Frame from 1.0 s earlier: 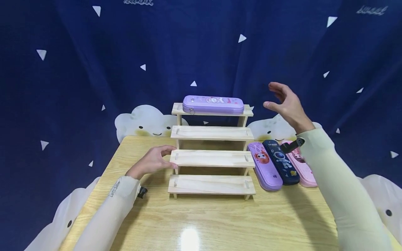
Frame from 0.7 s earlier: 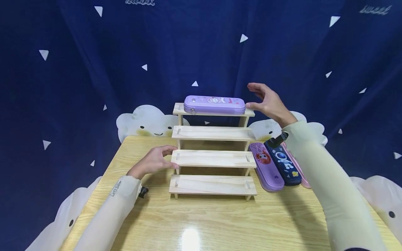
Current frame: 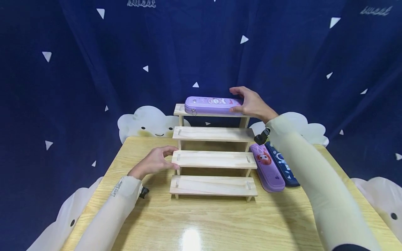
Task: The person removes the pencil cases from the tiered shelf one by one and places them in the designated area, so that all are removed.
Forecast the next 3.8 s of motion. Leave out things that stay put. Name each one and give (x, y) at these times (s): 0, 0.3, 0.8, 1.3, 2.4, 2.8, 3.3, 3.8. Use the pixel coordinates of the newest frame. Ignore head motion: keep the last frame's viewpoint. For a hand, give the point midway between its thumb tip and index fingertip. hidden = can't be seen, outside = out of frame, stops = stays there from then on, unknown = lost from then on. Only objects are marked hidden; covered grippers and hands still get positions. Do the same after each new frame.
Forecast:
light purple pencil case with white cartoon figure: (215, 105) (215, 105) (214, 106) (215, 107) (216, 106) (217, 103) (223, 96) (243, 80)
right hand: (232, 100) (229, 102) (228, 105) (228, 107) (229, 107) (231, 105) (237, 99) (257, 88)

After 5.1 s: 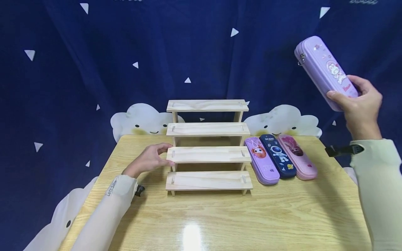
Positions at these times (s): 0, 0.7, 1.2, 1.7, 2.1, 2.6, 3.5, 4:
light purple pencil case with white cartoon figure: hidden (337, 107) (329, 132) (323, 140) (320, 145) (315, 149) (316, 150) (313, 152)

